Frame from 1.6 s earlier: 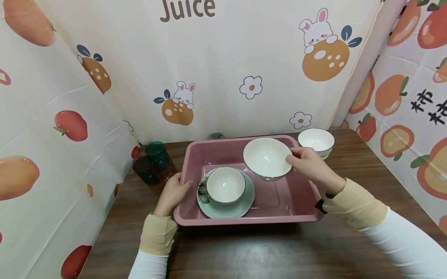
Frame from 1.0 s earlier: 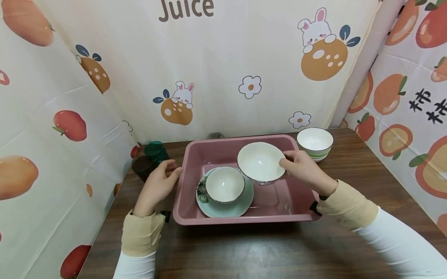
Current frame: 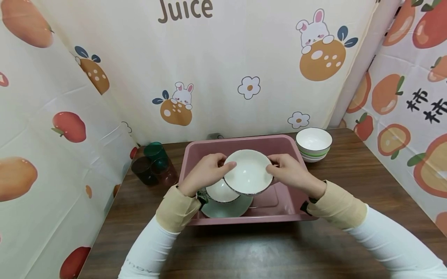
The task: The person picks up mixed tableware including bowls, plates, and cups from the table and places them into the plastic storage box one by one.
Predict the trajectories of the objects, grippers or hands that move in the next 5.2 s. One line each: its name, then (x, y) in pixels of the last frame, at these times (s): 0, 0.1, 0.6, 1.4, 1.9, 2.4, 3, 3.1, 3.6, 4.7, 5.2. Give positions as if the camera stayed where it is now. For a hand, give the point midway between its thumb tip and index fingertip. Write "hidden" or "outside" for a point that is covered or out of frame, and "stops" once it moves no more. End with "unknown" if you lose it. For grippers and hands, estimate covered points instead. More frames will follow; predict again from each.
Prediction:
cream bowl with patterned outside: (248, 172) (247, 173) (244, 175) (230, 171) (226, 176) (225, 181) stops
left hand: (233, 166) (232, 167) (227, 166) (216, 160) (214, 164) (216, 167) (216, 167) (217, 167) (218, 170) (212, 162) (184, 159)
right hand: (264, 165) (263, 166) (259, 168) (291, 155) (306, 163) (299, 170) stops

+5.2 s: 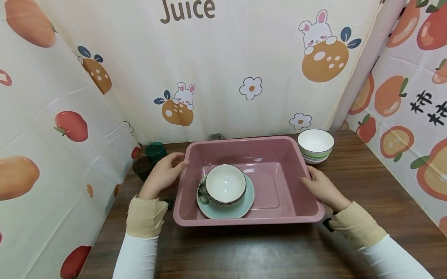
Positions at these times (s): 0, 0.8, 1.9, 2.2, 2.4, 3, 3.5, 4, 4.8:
white bowl with dark rim: (316, 141) (316, 141) (316, 141) (316, 141) (316, 141) (315, 141) (316, 141) (319, 137) (312, 131)
left hand: (185, 159) (188, 185) stops
right hand: (302, 174) (302, 173) (331, 137) (339, 134) (339, 136) (336, 143) (336, 144) (341, 141) (331, 133)

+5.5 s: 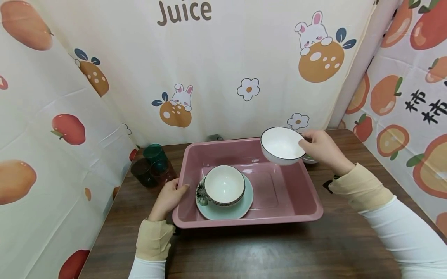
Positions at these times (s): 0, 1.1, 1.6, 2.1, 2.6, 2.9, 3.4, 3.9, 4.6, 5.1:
white bowl with dark rim: (283, 146) (263, 161) (255, 164) (247, 169) (246, 172) (242, 171) (231, 169) (227, 179) stops
left hand: (187, 186) (183, 158) (222, 159) (237, 165) (229, 165) (227, 163) (219, 161) (219, 166) stops
right hand: (301, 143) (279, 157) (271, 158) (262, 162) (259, 162) (260, 158) (287, 155) (298, 162) stops

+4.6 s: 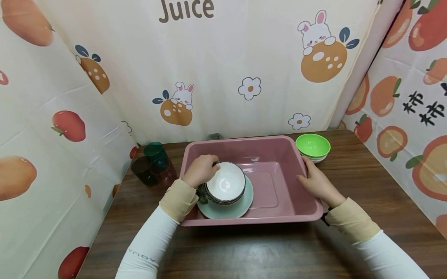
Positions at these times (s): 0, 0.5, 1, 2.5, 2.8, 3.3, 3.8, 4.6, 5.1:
left hand: (220, 167) (222, 165) (222, 165) (218, 163) (209, 154) (183, 159) (181, 176) (185, 181) (184, 181)
right hand: (301, 166) (302, 163) (303, 163) (303, 165) (302, 165) (302, 168) (302, 167) (301, 167) (321, 146)

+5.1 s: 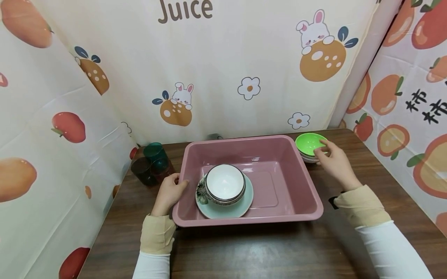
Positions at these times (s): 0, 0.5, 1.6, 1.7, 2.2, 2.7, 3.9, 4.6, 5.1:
green plastic bowl: (310, 143) (311, 144) (312, 144) (312, 144) (314, 143) (315, 137) (282, 160) (278, 159) (264, 163)
left hand: (185, 181) (185, 180) (186, 180) (185, 180) (185, 180) (185, 180) (185, 178) (180, 158) (219, 159)
right hand: (320, 143) (332, 134) (330, 149) (330, 149) (331, 147) (333, 140) (300, 156) (295, 155) (280, 157)

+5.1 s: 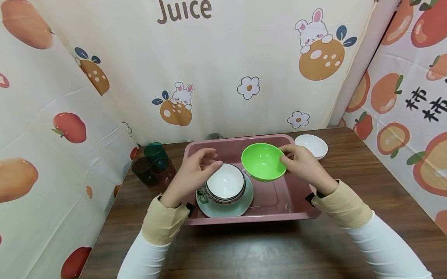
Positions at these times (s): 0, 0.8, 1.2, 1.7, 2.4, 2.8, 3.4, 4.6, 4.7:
green plastic bowl: (264, 162) (249, 173) (246, 171) (232, 168) (226, 176) (225, 179) stops
left hand: (219, 158) (234, 165) (230, 163) (218, 160) (213, 167) (213, 168) (213, 169) (207, 168) (203, 167)
right hand: (280, 156) (264, 164) (261, 162) (285, 154) (299, 167) (300, 171) stops

